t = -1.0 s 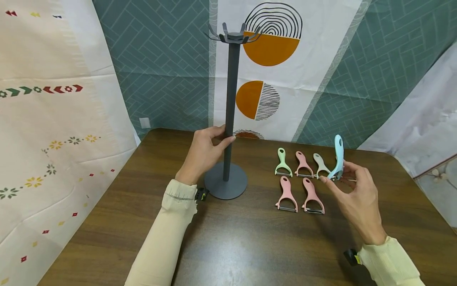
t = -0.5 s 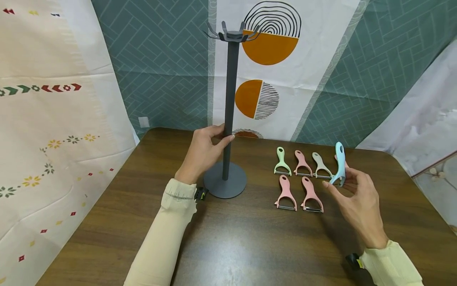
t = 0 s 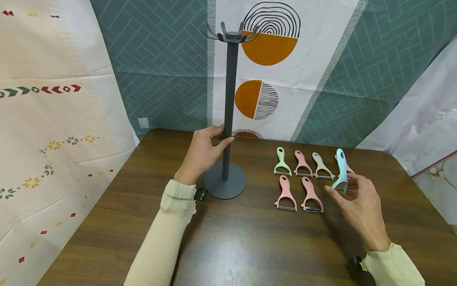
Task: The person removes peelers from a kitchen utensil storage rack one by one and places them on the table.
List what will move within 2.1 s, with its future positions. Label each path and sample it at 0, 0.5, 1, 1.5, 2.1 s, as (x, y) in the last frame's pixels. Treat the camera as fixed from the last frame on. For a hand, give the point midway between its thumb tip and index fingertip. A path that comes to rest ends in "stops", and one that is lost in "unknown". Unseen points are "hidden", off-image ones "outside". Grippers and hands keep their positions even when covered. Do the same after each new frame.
light blue peeler: (342, 172) (342, 177) (341, 184) (338, 191) hidden
right hand: (334, 183) (336, 189) (335, 195) (335, 202) unknown

